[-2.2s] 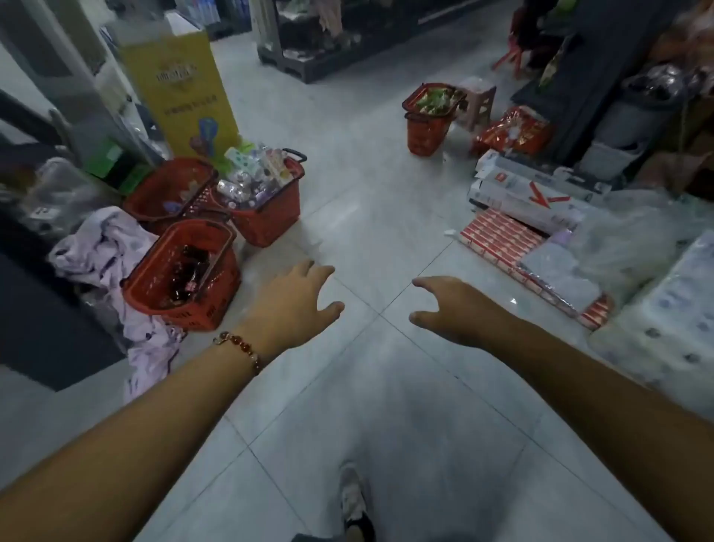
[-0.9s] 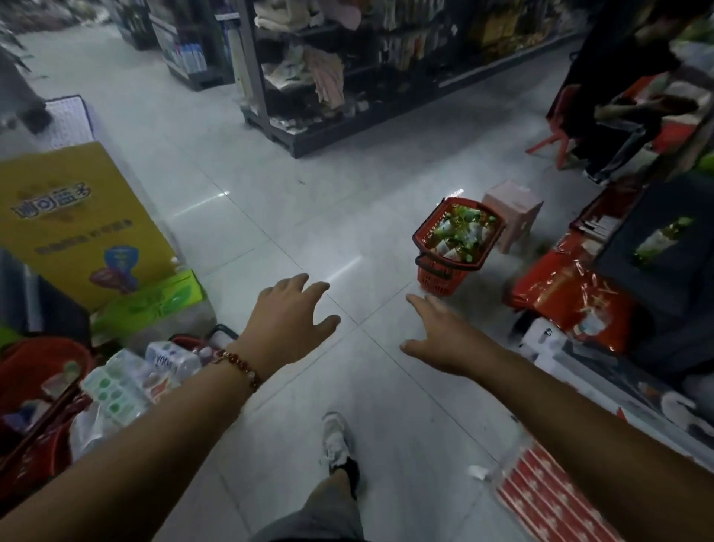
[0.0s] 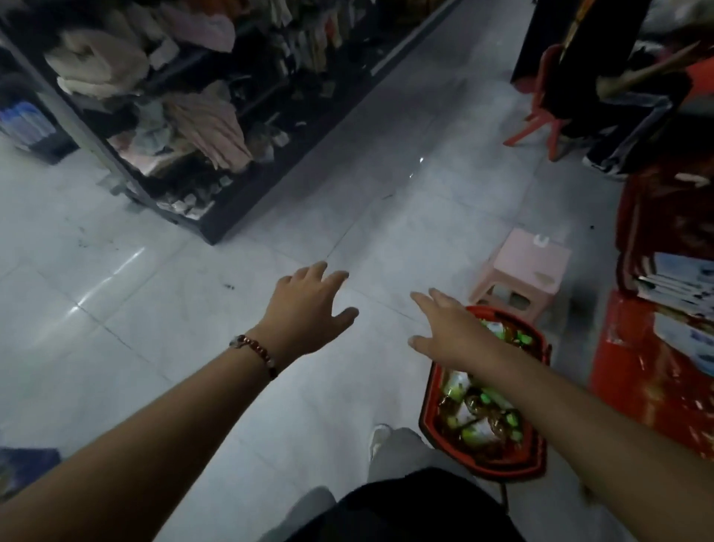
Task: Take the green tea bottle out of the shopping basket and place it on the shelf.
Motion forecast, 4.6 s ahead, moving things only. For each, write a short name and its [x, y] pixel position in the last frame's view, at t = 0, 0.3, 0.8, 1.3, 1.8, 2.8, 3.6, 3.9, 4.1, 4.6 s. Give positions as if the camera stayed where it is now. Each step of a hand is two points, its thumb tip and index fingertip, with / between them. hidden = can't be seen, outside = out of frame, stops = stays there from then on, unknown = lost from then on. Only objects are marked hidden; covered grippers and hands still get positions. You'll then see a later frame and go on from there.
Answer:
green tea bottle: hidden hidden hidden hidden hidden [498, 325] [529, 291] [632, 258] [692, 247] outside
left hand: [357, 309]/[344, 268] [382, 176]/[377, 152] [418, 101]/[427, 89] [543, 103]/[566, 111] [640, 220]/[675, 246] [532, 317]/[531, 335] [553, 275]/[561, 310] [634, 248]/[644, 275] [705, 244]/[712, 260] outside
right hand: [406, 336]/[412, 287] [418, 207]/[429, 176] [439, 119]/[464, 110] [548, 147]/[586, 144] [615, 247]/[650, 279] [490, 313]/[487, 338] [523, 285]/[518, 299] [631, 250]/[639, 250] [670, 232]/[692, 240] [703, 269]/outside

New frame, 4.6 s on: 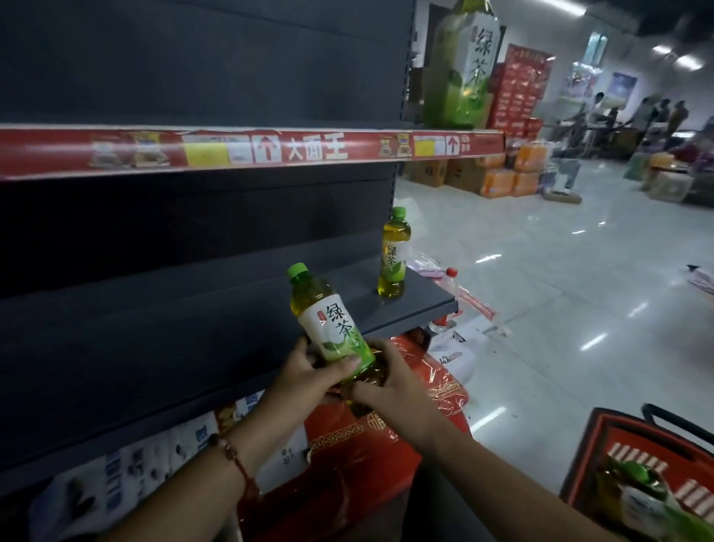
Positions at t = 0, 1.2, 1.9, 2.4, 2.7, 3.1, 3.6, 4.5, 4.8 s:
green tea bottle: [332, 333] [364, 253] [366, 259] stops
green tea bottle: hidden hidden hidden hidden outside outside outside [383, 336] [315, 311]
left hand: [357, 361]/[342, 338] [371, 287]/[358, 262] [379, 298]/[367, 280] [580, 489]/[575, 443] outside/[606, 501] [577, 541]/[583, 506] outside/[607, 505] [403, 345]/[385, 326] [339, 322]/[326, 313]
right hand: [348, 390]/[355, 351] [362, 289]/[375, 266] [385, 319]/[392, 282] [582, 541]/[597, 494] outside outside outside [403, 372]/[408, 347] [323, 362]/[326, 328]

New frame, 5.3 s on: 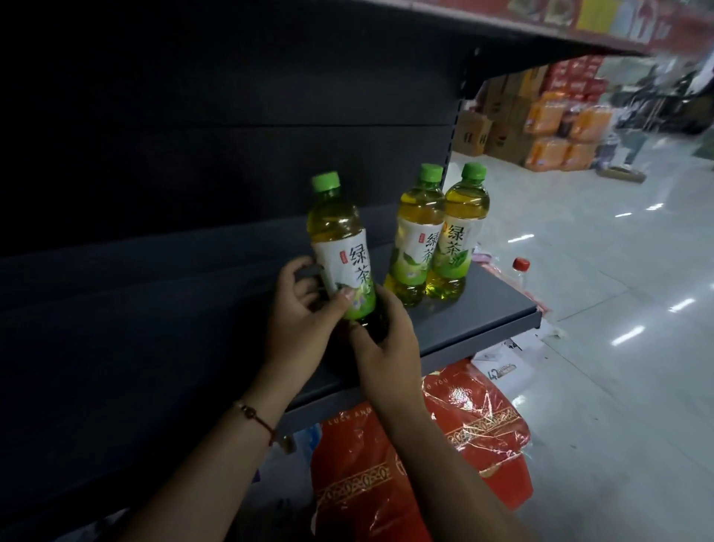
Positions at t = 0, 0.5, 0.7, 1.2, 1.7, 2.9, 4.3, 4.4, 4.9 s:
green tea bottle: [341, 253] [370, 234] [371, 236] [375, 249] stops
green tea bottle: outside outside outside outside outside outside [287, 290] [293, 276] [330, 246]
left hand: [348, 297]/[320, 258] [368, 286]/[345, 241] [371, 287]/[351, 243] [569, 512]/[553, 437] outside outside [320, 342]/[280, 277] [321, 332]/[285, 266] [335, 297]/[304, 241]
right hand: [346, 319]/[367, 282] [364, 300]/[383, 263] [370, 313]/[389, 266] [587, 538]/[595, 448] outside outside [299, 361]/[305, 318] [306, 347]/[311, 304] [329, 328]/[344, 272]

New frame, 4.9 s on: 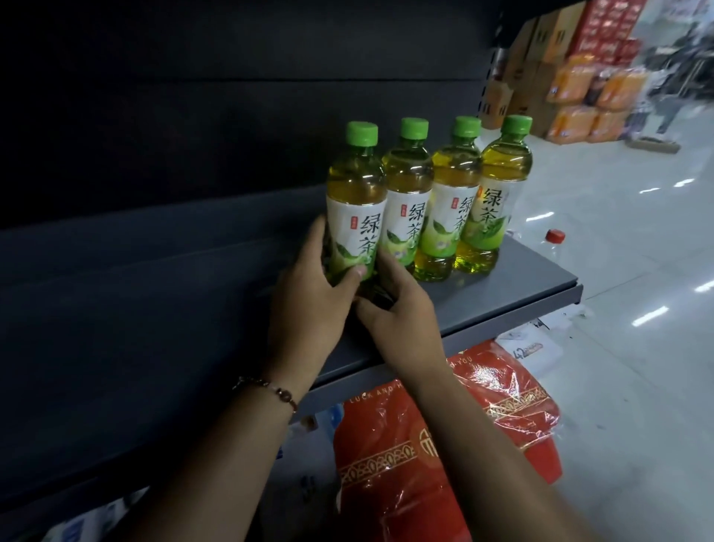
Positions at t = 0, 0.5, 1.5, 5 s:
green tea bottle: [356, 210] [360, 234] stops
green tea bottle: hidden hidden outside [288, 227]
left hand: [361, 267]/[327, 205] [364, 290]/[348, 252] outside [294, 311]/[276, 270]
right hand: [354, 301]/[370, 241] [382, 323]/[391, 266] outside [300, 329]/[300, 279]

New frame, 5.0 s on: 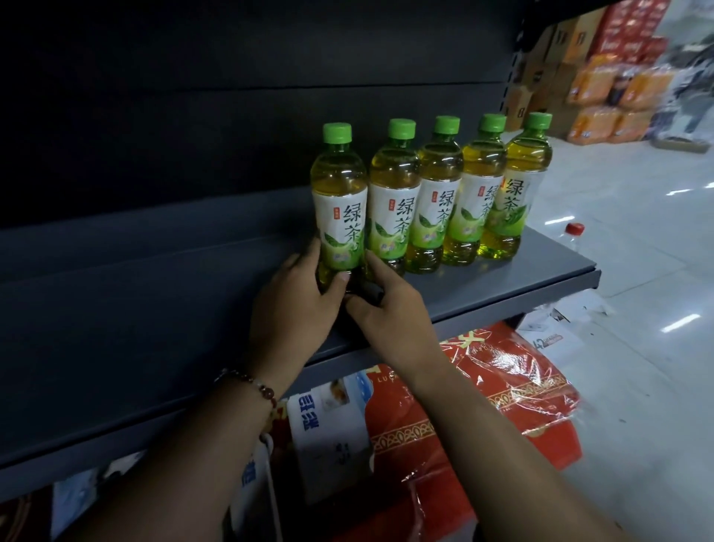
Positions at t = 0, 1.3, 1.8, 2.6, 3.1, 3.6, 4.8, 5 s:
green tea bottle: hidden outside outside [482, 382] [264, 262] [284, 228] [290, 227] [290, 227]
left hand: [340, 283]/[323, 251] outside outside [521, 426]/[445, 316] [303, 333]/[282, 279] [301, 295]/[271, 230] outside/[708, 426] outside
right hand: [348, 297]/[347, 255] outside outside [499, 490]/[471, 390] [286, 358]/[299, 295] [286, 316]/[291, 265] outside outside

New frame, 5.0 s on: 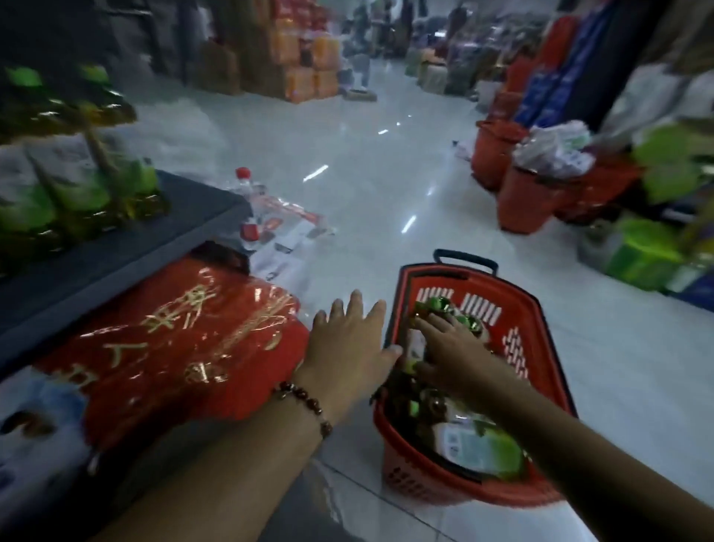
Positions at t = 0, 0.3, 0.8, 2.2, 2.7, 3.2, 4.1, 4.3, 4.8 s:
green tea bottle: hidden [465, 376] [468, 385] outside outside outside outside outside hidden
left hand: [402, 337]/[385, 290] [424, 371]/[414, 328] [410, 377]/[402, 344] outside outside outside outside [109, 355]/[68, 293] [433, 357]/[426, 312]
right hand: [408, 362]/[411, 310] [437, 391]/[447, 351] [463, 402]/[474, 377] outside outside outside outside [158, 357]/[144, 284] [433, 364]/[443, 318]

